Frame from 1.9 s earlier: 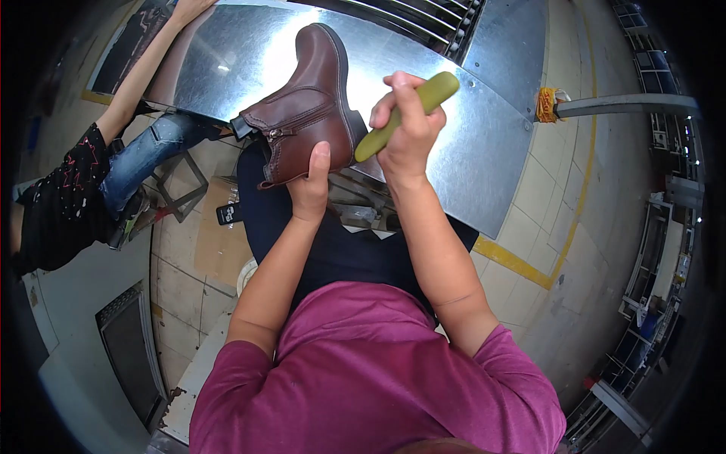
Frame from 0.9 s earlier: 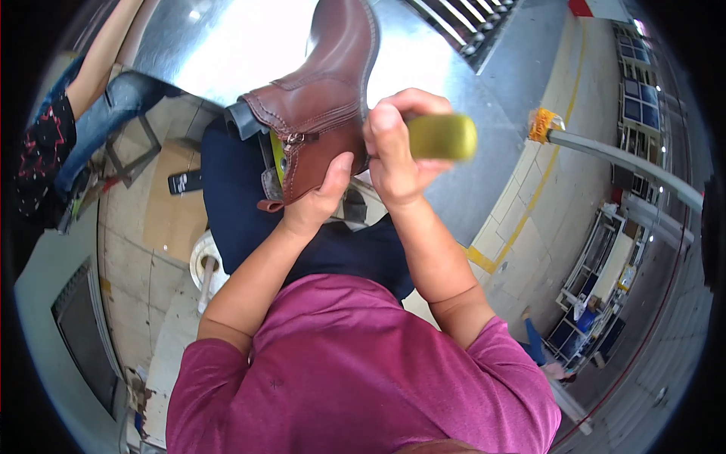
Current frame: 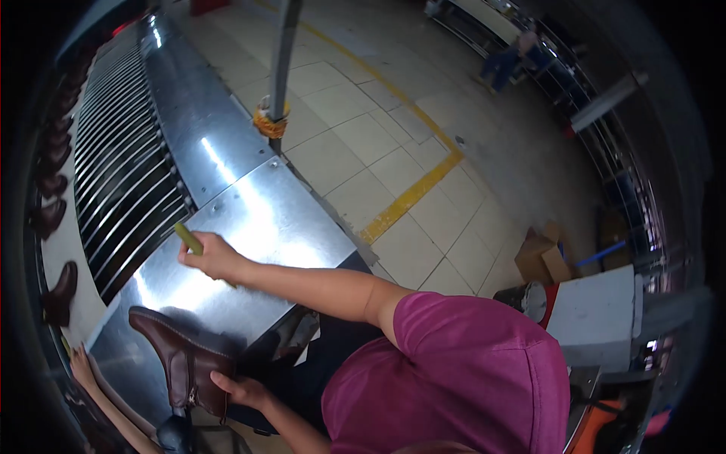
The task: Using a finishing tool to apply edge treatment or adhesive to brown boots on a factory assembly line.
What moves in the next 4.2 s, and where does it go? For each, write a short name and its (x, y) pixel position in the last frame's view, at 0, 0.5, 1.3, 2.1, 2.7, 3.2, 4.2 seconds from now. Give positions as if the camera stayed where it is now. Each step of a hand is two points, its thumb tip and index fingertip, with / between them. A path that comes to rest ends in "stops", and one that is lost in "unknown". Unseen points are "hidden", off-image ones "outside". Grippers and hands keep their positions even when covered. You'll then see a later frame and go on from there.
brown leather ankle boot: (187, 361) (206, 404) hidden hidden hidden hidden hidden
olive-green finishing tool: (191, 241) (211, 219) (211, 217) (215, 215) (216, 212) (216, 211) (223, 192)
left hand: (211, 373)/(196, 368) (218, 429)/(208, 425) unknown
right hand: (179, 260)/(185, 256) (198, 215)/(195, 209) (186, 219)/(184, 213) (192, 213)/(187, 208) (193, 212)/(189, 208) (194, 209)/(189, 205) (206, 197)/(201, 186)

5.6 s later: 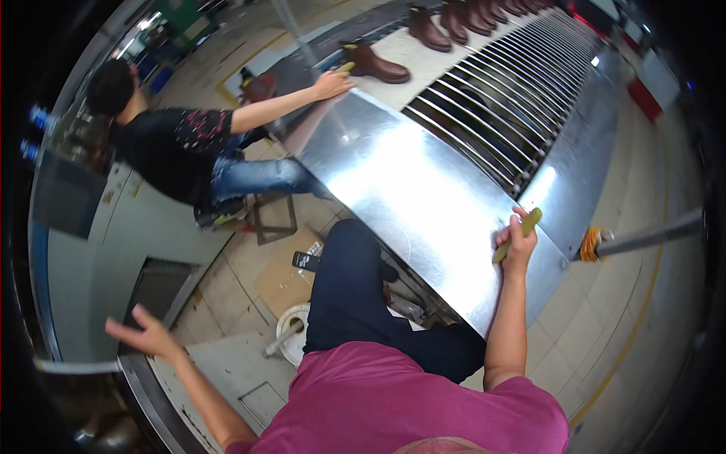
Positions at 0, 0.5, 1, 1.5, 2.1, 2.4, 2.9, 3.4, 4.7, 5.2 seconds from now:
olive-green finishing tool: (517, 235) (527, 242) (517, 247) (519, 230) (516, 226) (517, 254) (517, 254) (514, 242) (523, 261) (471, 215)
brown leather ankle boot: (374, 64) (374, 64) (373, 70) (384, 70) (447, 198) (440, 201) (437, 193) (434, 208) (392, 248) (400, 246)
left hand: (132, 311)/(109, 321) (375, 93)/(367, 85) (378, 59)/(340, 63) (385, 64)/(382, 65) (445, 211)/(439, 166) (445, 210)/(439, 166) (439, 187)/(437, 173) (429, 201)/(431, 194) (384, 281)/(377, 231) (389, 283)/(390, 237)
right hand: (514, 216)/(513, 209) (521, 227)/(521, 221) (505, 237)/(509, 227) (502, 226)/(510, 215) (503, 230)/(520, 228) (315, 306)/(313, 284) (258, 449)/(243, 432) (509, 253)/(525, 246) (527, 248)/(524, 236) (476, 195)/(467, 194)

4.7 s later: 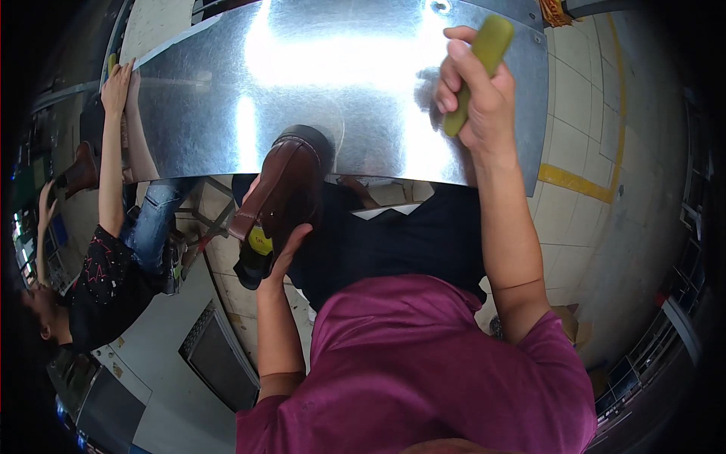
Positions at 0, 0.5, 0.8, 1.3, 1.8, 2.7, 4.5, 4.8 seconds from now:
olive-green finishing tool: (476, 75) (330, 69) (325, 63) (520, 113) (467, 96) (415, 65) (293, 65) (338, 39)
brown leather ankle boot: (281, 199) (295, 201) (289, 200) (319, 149) (320, 175) (327, 167) (282, 166) (294, 162)
left hand: (316, 226)/(262, 180) (323, 224)/(274, 181) (312, 217)/(267, 176) (290, 170)/(305, 131) (294, 184)/(298, 168) (321, 188)/(325, 162) (274, 173)/(277, 146) (282, 174)/(269, 145)
right hand: (467, 50)/(447, 33) (315, 35)/(302, 46) (298, 52)/(298, 55) (490, 86)/(474, 55) (462, 58)/(445, 73) (378, 40)/(378, 60) (262, 55)/(275, 60) (291, 11)/(304, 30)

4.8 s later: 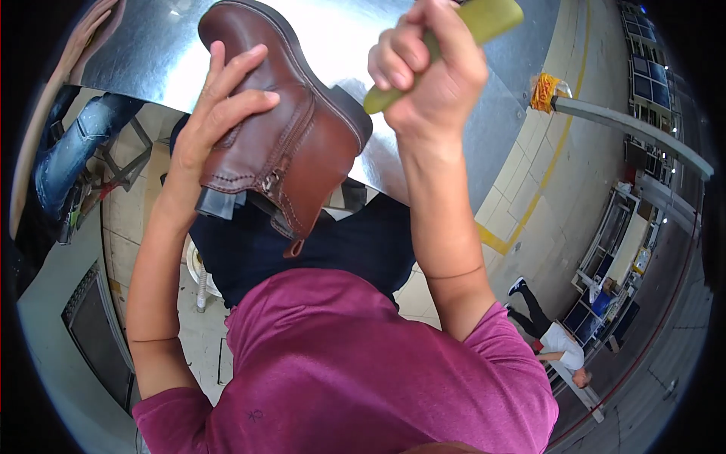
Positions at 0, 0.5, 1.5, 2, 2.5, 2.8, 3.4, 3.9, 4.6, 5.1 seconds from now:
olive-green finishing tool: (442, 52) (413, 82) (448, 99) (425, 84) outside outside outside outside (497, 159) (477, 155)
brown leather ankle boot: (288, 131) (283, 126) (295, 125) (286, 122) (290, 109) (285, 100) (290, 102) (291, 102) (353, 39) (353, 71)
left hand: (262, 138)/(277, 99) (263, 139)/(280, 103) (272, 134)/(286, 102) (266, 132)/(282, 103) (275, 151)/(300, 116) (282, 157)/(301, 117) (289, 159)/(309, 117) (282, 148)/(308, 109) (338, 64)/(313, 1) (395, 60)/outside
right hand: outside/(413, 19) (399, 34)/(388, 63) (450, 45)/(431, 72) (409, 42)/(403, 63) outside outside unknown

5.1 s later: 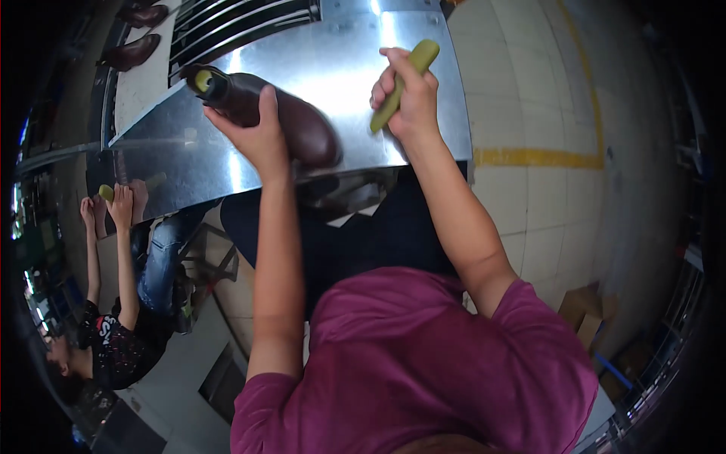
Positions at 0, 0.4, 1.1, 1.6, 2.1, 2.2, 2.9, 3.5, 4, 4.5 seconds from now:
olive-green finishing tool: (404, 85) (390, 104) (350, 70) (344, 48) (310, 151) (307, 160) (322, 135) (325, 128) (302, 67) (313, 101)
brown leather ankle boot: (267, 117) (277, 111) (257, 125) (275, 116) (255, 131) (254, 136) (277, 191) (260, 187) (262, 146) (269, 126)
left hand: (272, 91)/(207, 104) (280, 88)/(214, 105) (265, 123)/(237, 123) (280, 135)/(258, 87) (252, 180)/(233, 146) (273, 201)/(237, 164) (302, 233)/(265, 218) (276, 244)/(244, 223) (297, 191)/(274, 174) (205, 146)/(222, 122)
right hand: (390, 56)/(382, 58) (383, 71)/(380, 75) (328, 45)/(334, 51) (313, 48)/(317, 42) (285, 145)/(279, 132) (283, 159)/(276, 144) (288, 138)/(284, 118) (289, 133)/(280, 100) (273, 80)/(276, 71) (282, 110)/(279, 102)

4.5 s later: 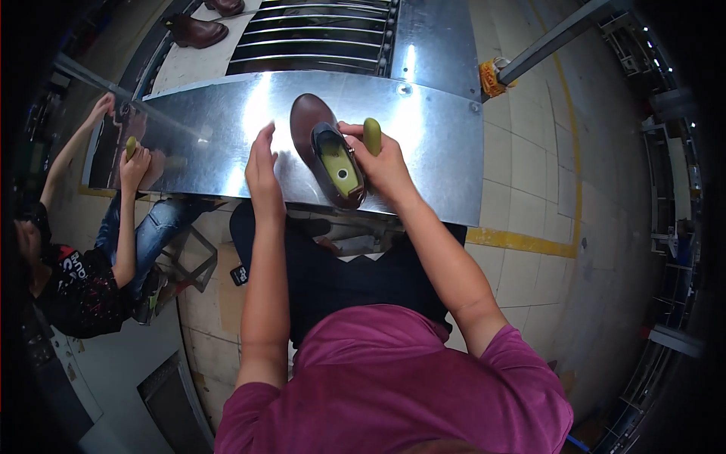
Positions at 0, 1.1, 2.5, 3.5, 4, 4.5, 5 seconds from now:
olive-green finishing tool: (372, 143) (360, 95) (410, 173) (326, 156) (320, 140) (325, 131) (313, 146)
brown leather ankle boot: (327, 150) (290, 178) (314, 122) (260, 114) (256, 102) (265, 106) (250, 124)
left hand: (268, 141)/(282, 128) (280, 231)/(261, 193) (284, 132)/(276, 92) (225, 102)/(259, 75) (219, 98)/(262, 76) (226, 118)/(215, 90) (234, 127)/(224, 90)
right hand: (345, 141)/(341, 133) (349, 66)/(351, 75) (390, 159)/(381, 127) (278, 171)/(305, 132) (269, 153)/(296, 115) (273, 159)/(319, 92) (272, 166)/(299, 101)

